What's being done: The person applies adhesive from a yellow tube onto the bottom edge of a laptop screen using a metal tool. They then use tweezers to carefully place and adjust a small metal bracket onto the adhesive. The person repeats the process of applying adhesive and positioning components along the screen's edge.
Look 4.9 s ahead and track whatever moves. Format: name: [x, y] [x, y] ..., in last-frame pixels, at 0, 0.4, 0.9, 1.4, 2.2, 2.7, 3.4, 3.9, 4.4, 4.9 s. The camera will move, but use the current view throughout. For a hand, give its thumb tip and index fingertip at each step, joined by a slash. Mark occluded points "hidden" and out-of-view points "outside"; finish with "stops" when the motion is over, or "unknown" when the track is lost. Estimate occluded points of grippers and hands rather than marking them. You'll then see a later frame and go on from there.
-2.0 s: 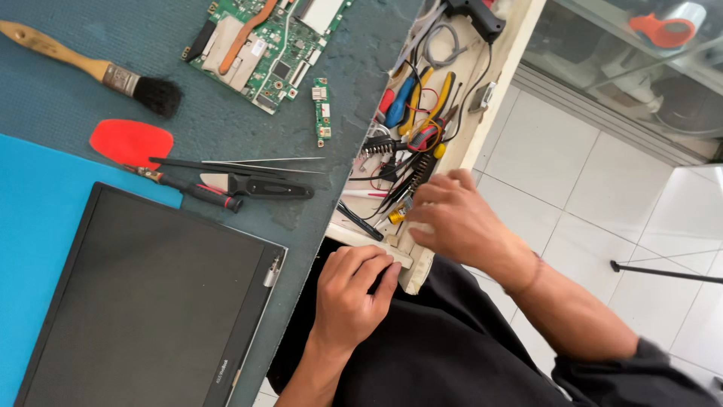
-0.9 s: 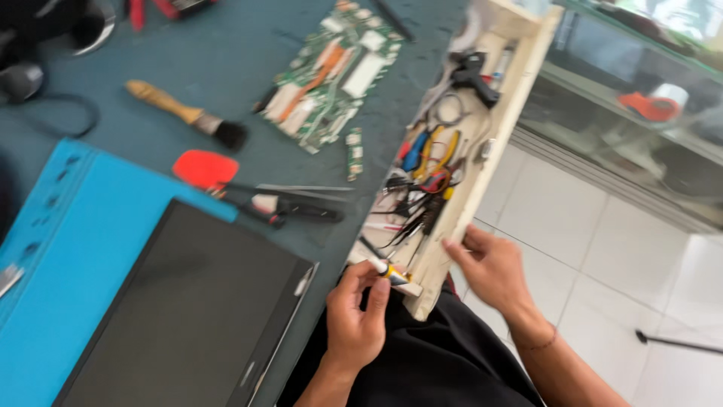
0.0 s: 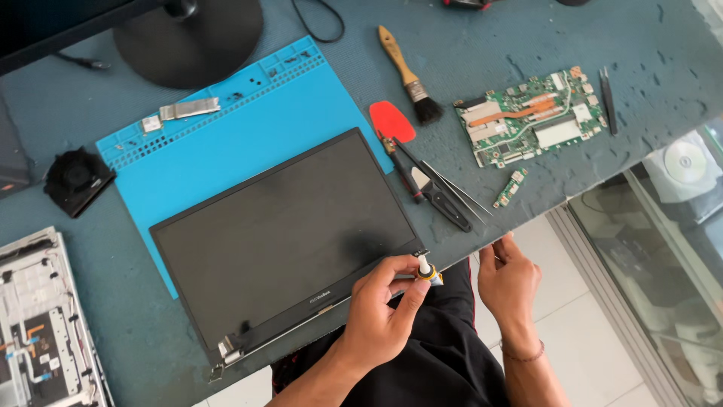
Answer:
yellow adhesive tube: [430, 275] [374, 272] [273, 290] [358, 246] [371, 250] [339, 267] [317, 268] [308, 275] [313, 305] [306, 296]
white tube cap: [423, 262] [351, 266] [243, 285] [355, 224] [337, 244] [327, 246] [313, 248] [303, 254] [322, 266] [315, 258]
left hand: [424, 282]/[424, 268] [364, 282]/[362, 263] [273, 301]/[273, 276] [353, 250]/[360, 230] [360, 259]/[354, 243] [312, 277]/[314, 270] [320, 272]/[315, 234] [308, 281]/[320, 273] [303, 295]/[333, 316] [294, 295]/[330, 298]
right hand: [489, 246]/[483, 239] [417, 254]/[421, 245] [292, 288]/[287, 263] [461, 178]/[460, 167] [368, 263]/[369, 251] [341, 281]/[338, 266] [333, 272]/[326, 252] [338, 253]/[324, 247] [341, 268]/[342, 264] [333, 263]/[326, 258]

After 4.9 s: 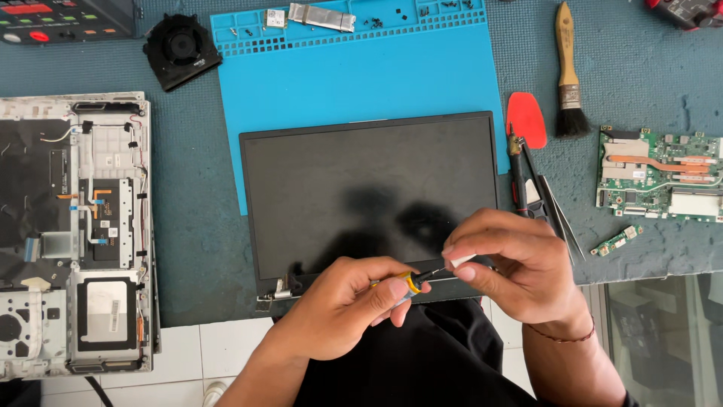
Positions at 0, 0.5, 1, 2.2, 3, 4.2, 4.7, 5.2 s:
yellow adhesive tube: [409, 285] [414, 244] [440, 232] [435, 242] [446, 265] [458, 298] [436, 239] [457, 223]
white tube cap: [459, 261] [505, 192] [501, 182] stops
silver tweezers: [559, 213] [559, 213] [559, 213] [559, 213] [559, 213] [559, 213] [559, 213] [586, 194]
left hand: [405, 282]/[427, 294] [407, 257]/[418, 229] [426, 235]/[443, 214] [436, 264]/[435, 232] [445, 276]/[455, 263] [449, 302]/[461, 294] [428, 254]/[432, 230] [455, 241]/[450, 212]
right hand: [455, 265]/[448, 257] [509, 193]/[513, 199] [504, 187]/[512, 185] [449, 269]/[449, 266] [452, 284]/[481, 265] [464, 318]/[461, 317] [532, 217]/[539, 220] [583, 210]/[584, 210]

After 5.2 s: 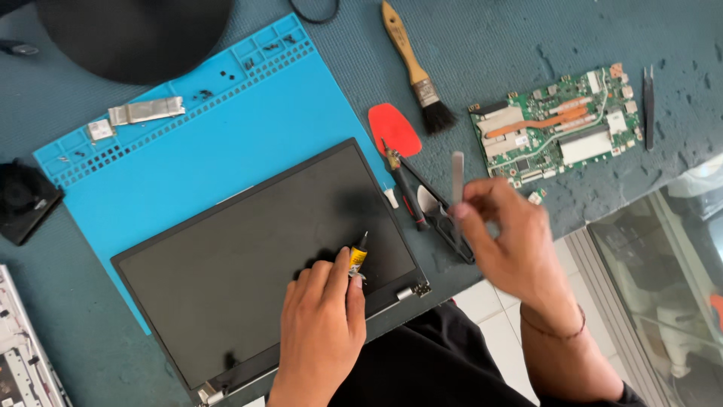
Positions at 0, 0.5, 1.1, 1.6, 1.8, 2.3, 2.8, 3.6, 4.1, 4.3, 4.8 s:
silver tweezers: [458, 192] [310, 139] outside [210, 2] [207, 1] [213, 5] [343, 100] [448, 220] [450, 232] [446, 233] [432, 225]
tiny dark bracket piece: hidden hidden [214, 74] [214, 74] [212, 73] [208, 72] [308, 186] [409, 268] [407, 270] [407, 278] [404, 279]
left hand: [356, 281]/[346, 251] [357, 324]/[327, 266] [232, 145]/[196, 104] [249, 124]/[211, 83] [245, 119]/[215, 82] [231, 116]/[201, 78] [232, 306]/[208, 239] [380, 292]/[362, 270] [376, 292]/[366, 269] [371, 291]/[348, 251] [370, 287]/[364, 268]
right hand: [462, 208]/[465, 205] [322, 160]/[317, 141] [217, 17]/[221, 8] [219, 21]/[222, 15] [212, 19]/[223, 19] [213, 22]/[221, 16] [354, 108]/[349, 92] [436, 228]/[448, 188] [437, 237]/[451, 211] [433, 241]/[449, 209] [422, 228]/[444, 208]

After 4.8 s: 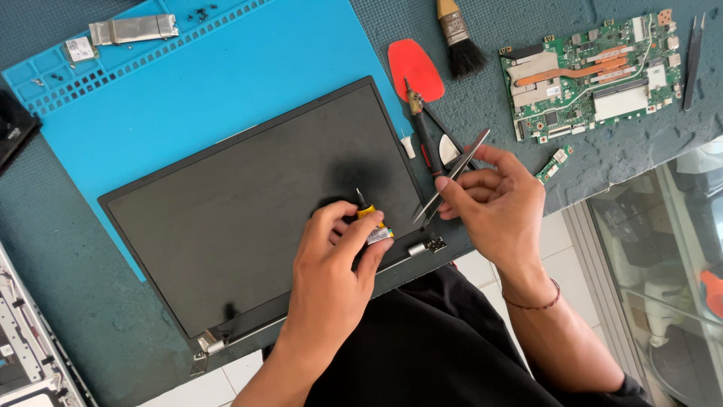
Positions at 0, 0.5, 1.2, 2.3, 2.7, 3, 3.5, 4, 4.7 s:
yellow adhesive tube: [373, 223] [368, 212] [375, 219] [367, 215] [373, 236] [371, 239] [370, 261] [390, 281] [393, 298]
silver tweezers: [453, 175] [463, 173] [459, 176] [449, 173] [430, 180] stops
tiny dark bracket piece: [423, 230] [421, 222] [409, 218] hidden hidden hidden hidden hidden hidden
left hand: [384, 237]/[380, 216] [376, 231]/[376, 225] [402, 219]/[399, 220] [377, 235]/[352, 203] [378, 245]/[373, 249] [371, 259]/[383, 230] [366, 285]/[373, 308] [382, 316]/[374, 310] [374, 330]/[382, 328]
right hand: [441, 179]/[466, 158] [457, 178]/[473, 150] [458, 178]/[475, 153] [451, 169]/[462, 146] [390, 254]/[383, 226] [385, 265]/[390, 264] [380, 295]/[376, 291] [390, 311]/[395, 303] [390, 322]/[409, 327]

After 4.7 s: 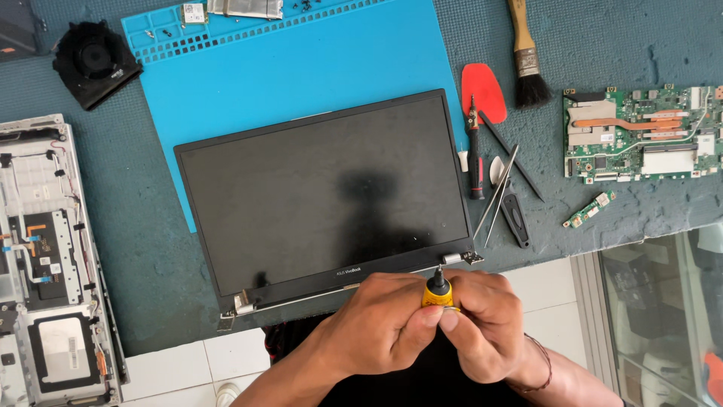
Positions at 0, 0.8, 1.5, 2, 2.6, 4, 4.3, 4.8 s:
yellow adhesive tube: [438, 294] [482, 302] [509, 245] [483, 205] [460, 203] [454, 201] [457, 200] [493, 221]
left hand: [434, 311]/[430, 317] [478, 306]/[444, 341] [447, 231]/[437, 235] [484, 216]/[482, 197] [457, 193]/[462, 187] [451, 186]/[459, 184] [455, 186]/[461, 184] [495, 208]/[499, 204]
right hand: [445, 309]/[455, 322] [493, 318]/[491, 305] [536, 257]/[524, 247] [489, 208]/[485, 200] [466, 193]/[457, 202] [461, 190]/[457, 196] [463, 189]/[460, 197] [506, 207]/[497, 219]

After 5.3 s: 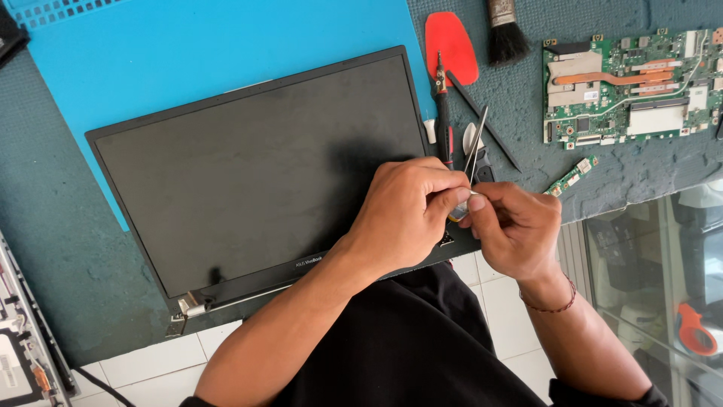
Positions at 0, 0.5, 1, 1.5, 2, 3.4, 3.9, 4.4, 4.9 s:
left hand: [461, 190]/[477, 186] [463, 186]/[481, 184] [467, 192]/[486, 191] [472, 192]/[490, 189] [467, 193]/[486, 189] [464, 192]/[482, 191] [467, 192]/[486, 191] [466, 197]/[483, 196] [467, 198]/[483, 199]
right hand: [475, 191]/[466, 200] [470, 190]/[465, 200] [475, 198]/[473, 203] [481, 195]/[476, 203] [475, 196]/[471, 204] [472, 198]/[470, 204] [477, 202]/[474, 207] [481, 208]/[477, 213] [477, 208]/[474, 214]

